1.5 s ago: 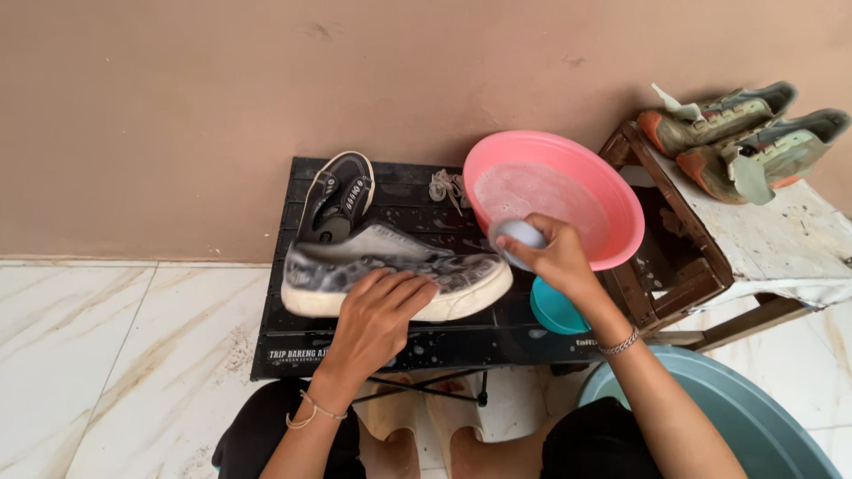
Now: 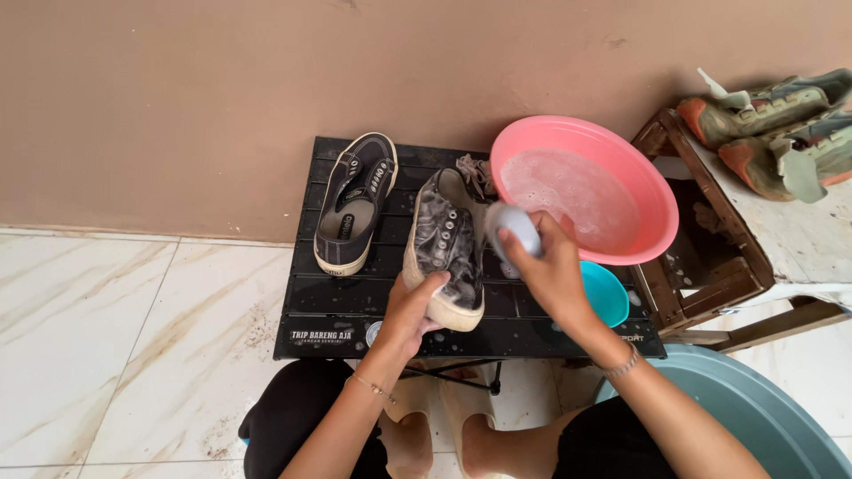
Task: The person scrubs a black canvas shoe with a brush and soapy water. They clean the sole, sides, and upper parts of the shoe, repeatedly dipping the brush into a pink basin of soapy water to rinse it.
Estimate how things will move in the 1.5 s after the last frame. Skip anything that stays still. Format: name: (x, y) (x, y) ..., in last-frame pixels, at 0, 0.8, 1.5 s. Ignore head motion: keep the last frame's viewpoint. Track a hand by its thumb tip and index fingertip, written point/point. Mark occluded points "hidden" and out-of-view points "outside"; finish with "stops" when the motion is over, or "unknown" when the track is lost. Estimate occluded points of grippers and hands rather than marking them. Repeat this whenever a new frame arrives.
pale blue scrub brush: (514, 232) (462, 306) (465, 308)
right hand: (507, 231)/(518, 233) (435, 331)/(450, 319) (438, 336)/(459, 328)

